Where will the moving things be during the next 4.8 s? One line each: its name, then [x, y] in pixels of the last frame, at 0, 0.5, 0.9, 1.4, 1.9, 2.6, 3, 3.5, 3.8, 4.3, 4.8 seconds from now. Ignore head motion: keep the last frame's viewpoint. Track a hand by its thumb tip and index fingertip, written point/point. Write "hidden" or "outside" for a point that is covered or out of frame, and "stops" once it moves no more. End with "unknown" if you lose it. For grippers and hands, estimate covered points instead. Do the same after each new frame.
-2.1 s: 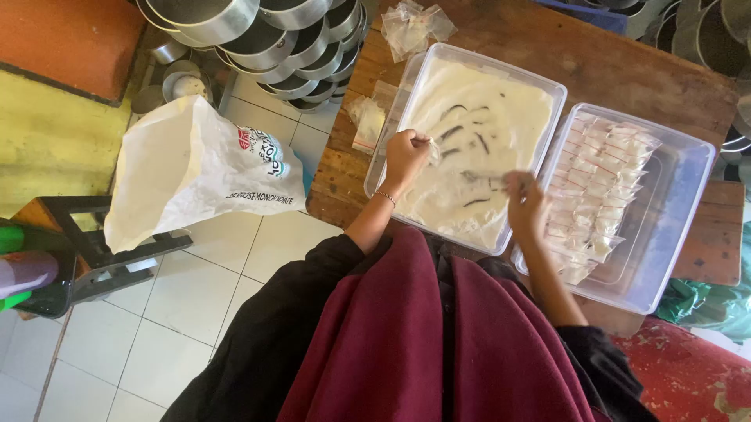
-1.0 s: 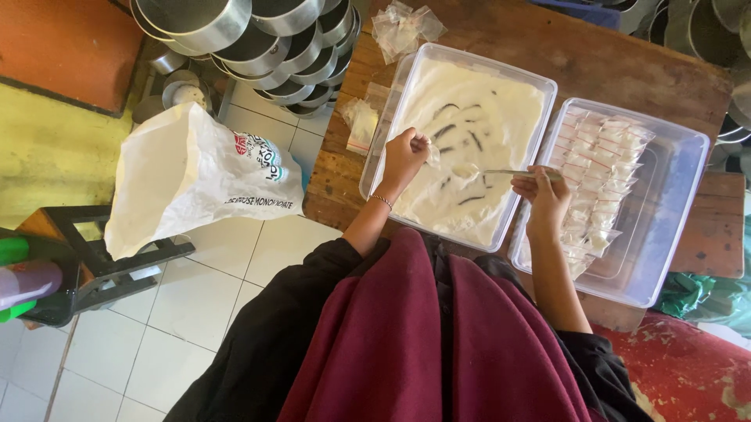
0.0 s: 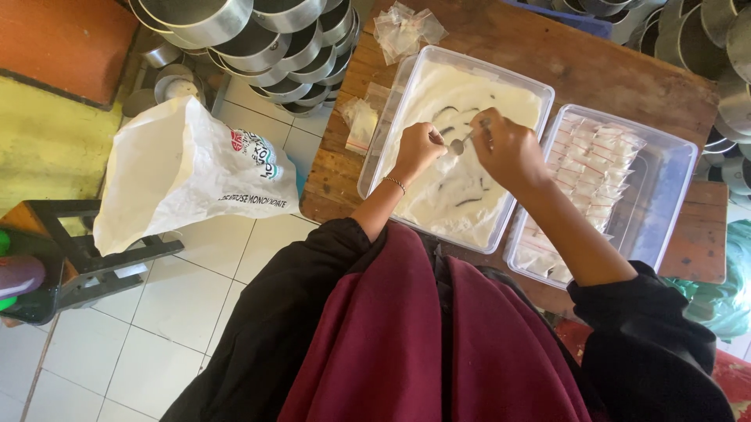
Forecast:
metal spoon: [469, 136] [483, 163] [464, 222] stops
small clear zip bag: [445, 158] [440, 150] [441, 144] [448, 161] [445, 164] [443, 166] [444, 166] [448, 167] [448, 166] [473, 171] [554, 215]
left hand: [441, 151]/[441, 147] [436, 143]/[437, 142] [441, 142]/[436, 138] [448, 145]/[439, 152] [446, 154]/[446, 147] [440, 152]/[438, 148] [443, 150]/[442, 149] [444, 151]/[448, 153] [447, 155]/[448, 153] [473, 156]/[471, 158] [551, 201]/[551, 198]
right hand: [476, 127]/[481, 124] [482, 165]/[488, 166] [459, 252]/[462, 237] [449, 171]/[460, 155] [455, 153]/[460, 153] [456, 152]/[458, 155] [458, 151]/[457, 154] [462, 149]/[457, 157] [454, 150]/[456, 153] [491, 159]/[486, 162] [565, 211]/[568, 214]

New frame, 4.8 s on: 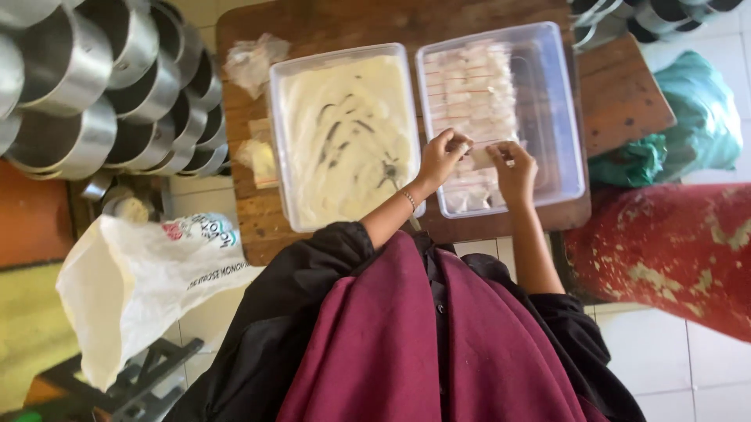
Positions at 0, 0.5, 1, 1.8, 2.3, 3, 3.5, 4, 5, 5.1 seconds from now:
small clear zip bag: [481, 155] [513, 169] [511, 174] hidden hidden hidden hidden hidden hidden hidden
small clear zip bag: hidden hidden hidden hidden [277, 191] [289, 181] [284, 189] [321, 172] [378, 175] [378, 175]
left hand: [469, 145]/[468, 143] [501, 160]/[501, 160] [493, 153]/[491, 151] [294, 192]/[292, 189] [276, 219]/[276, 217] [276, 219]/[278, 216] [283, 201]/[276, 193] [321, 176]/[320, 171] [378, 174]/[378, 173] [377, 173]/[375, 170]
right hand: [488, 147]/[494, 147] [524, 166]/[530, 164] [528, 164]/[536, 159] [316, 180]/[315, 178] [288, 197]/[277, 183] [292, 174]/[295, 169] [291, 182]/[289, 181] [327, 170]/[321, 164] [384, 177]/[384, 173] [383, 177]/[383, 173]

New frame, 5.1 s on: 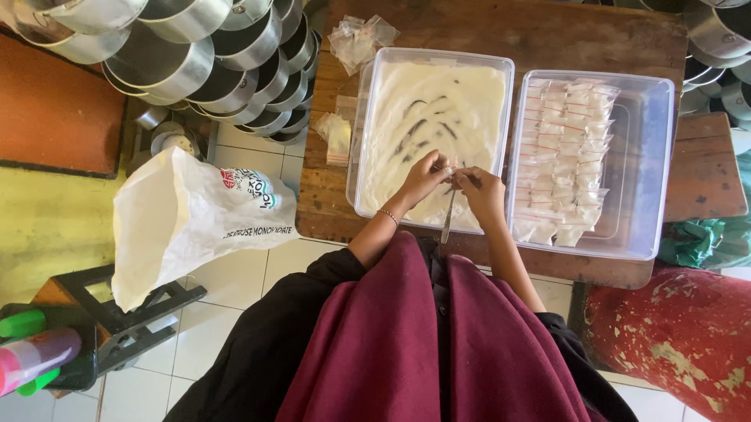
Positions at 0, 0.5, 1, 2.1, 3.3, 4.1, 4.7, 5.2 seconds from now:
metal spoon: [451, 210] [451, 210] [451, 210] [451, 210] [460, 195] [428, 191] [468, 166] [474, 156]
small clear zip bag: [452, 173] [449, 168] [447, 167] [450, 156] [389, 163] [369, 158] [393, 157] [411, 159]
left hand: [451, 171]/[449, 168] [449, 166]/[447, 170] [444, 163]/[441, 173] [445, 168]/[445, 147] [387, 163]/[389, 158] [370, 160]/[369, 156] [392, 157]/[390, 158] [406, 159]/[406, 157]
right hand: [457, 176]/[456, 173] [451, 175]/[452, 168] [447, 173]/[448, 168] [456, 169]/[457, 171] [456, 202]/[453, 199] [447, 176]/[431, 190] [509, 145]/[485, 162] [520, 132]/[496, 153]

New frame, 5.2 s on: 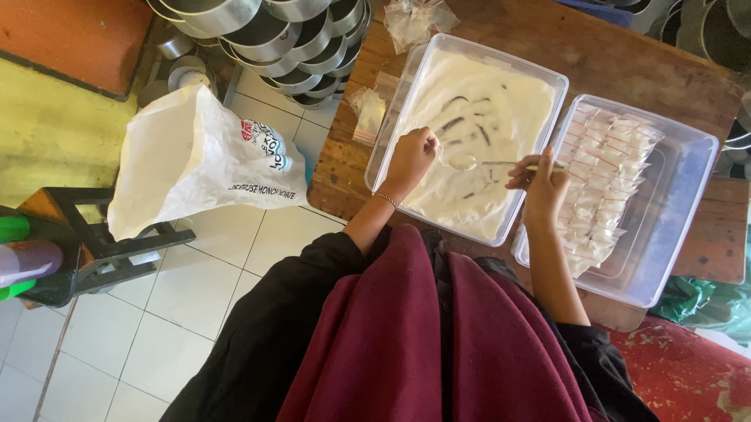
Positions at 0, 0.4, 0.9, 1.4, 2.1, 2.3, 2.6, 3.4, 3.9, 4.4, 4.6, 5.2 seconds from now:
metal spoon: [502, 163] [490, 141] [457, 141] [448, 165] [439, 189] [460, 181] [492, 167] [503, 147] [473, 138] [453, 144] [478, 153] [473, 213]
small clear zip bag: [437, 150] [444, 151] [452, 147] [449, 146] [423, 133] [420, 135] [425, 139] [444, 155] [444, 154] [448, 154] [444, 145] [453, 136]
left hand: [432, 149]/[433, 147] [439, 148]/[443, 147] [447, 138]/[448, 138] [447, 128]/[443, 130] [419, 124]/[418, 124] [416, 125]/[415, 126] [423, 136]/[422, 134] [442, 150]/[443, 147] [443, 148]/[445, 143] [444, 147]/[443, 142] [443, 142]/[441, 133] [453, 132]/[452, 122]
right hand: [556, 150]/[524, 165] [530, 116]/[506, 141] [454, 114]/[465, 128] [441, 118]/[460, 131] [462, 174]/[447, 187] [495, 164]/[473, 178] [540, 153]/[511, 166] [555, 121]/[526, 144] [487, 106]/[481, 132] [450, 125]/[466, 136] [482, 148]/[492, 163] [450, 241]/[460, 224]

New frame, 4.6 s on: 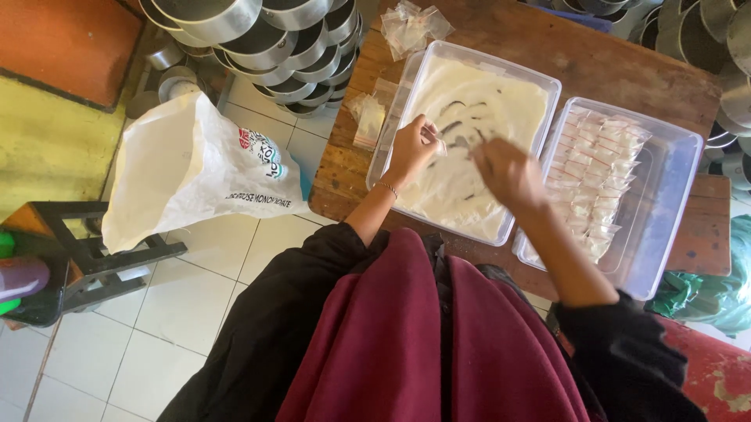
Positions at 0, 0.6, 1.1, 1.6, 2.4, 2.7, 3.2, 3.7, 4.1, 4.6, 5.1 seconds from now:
metal spoon: [474, 150] [469, 210] [452, 214] stops
small clear zip bag: [439, 145] [448, 137] [462, 155] [465, 159] [472, 158] [474, 159] [475, 164] [509, 179] [574, 224] [574, 249] [562, 252]
left hand: [438, 142]/[435, 133] [447, 133]/[445, 123] [458, 141]/[459, 132] [462, 149]/[462, 138] [471, 148]/[472, 148] [468, 150]/[471, 144] [470, 154]/[473, 151] [503, 165]/[505, 164] [556, 211]/[560, 209] [554, 237]/[551, 238] [552, 223]/[552, 220]
right hand: [476, 147]/[487, 160] [448, 239]/[458, 223] [469, 156]/[474, 152] [479, 150]/[480, 148] [485, 148]/[485, 150] [489, 150]/[489, 152] [484, 154]/[485, 156] [512, 180]/[508, 181] [575, 218]/[576, 217] [576, 250]/[577, 248] [572, 248]/[574, 249]

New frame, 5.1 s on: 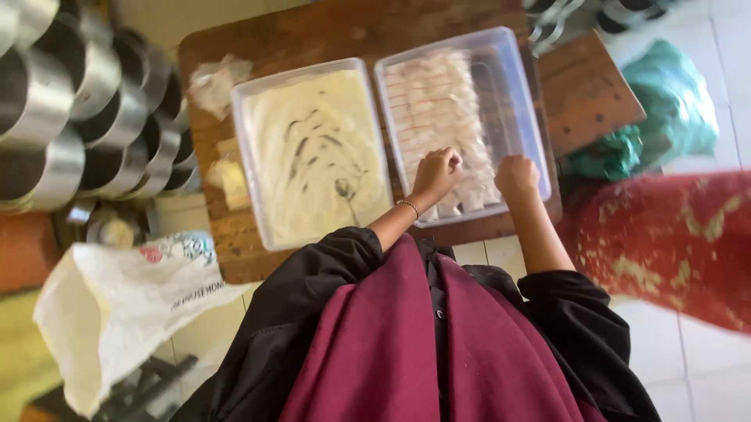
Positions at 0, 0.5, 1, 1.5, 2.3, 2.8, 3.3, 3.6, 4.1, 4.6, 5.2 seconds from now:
small clear zip bag: hidden hidden hidden [259, 197] [262, 199] [246, 210] [264, 197] [287, 187] [322, 185] [331, 183] [321, 180]
left hand: [458, 167]/[457, 164] [344, 155]/[345, 151] [260, 216]/[259, 212] [258, 234]/[258, 230] [262, 233]/[265, 228] [251, 227]/[248, 220] [272, 196]/[272, 191] [295, 183]/[293, 181] [321, 181]/[321, 177] [336, 179]/[337, 178] [318, 185]/[316, 178]
right hand: [507, 172]/[511, 171] [374, 153]/[371, 150] [269, 192]/[270, 189] [267, 198]/[256, 188] [265, 195]/[267, 191] [251, 207]/[256, 200] [269, 202]/[264, 193] [286, 197]/[291, 188] [326, 183]/[323, 185] [331, 181]/[331, 185] [333, 185]/[334, 184]

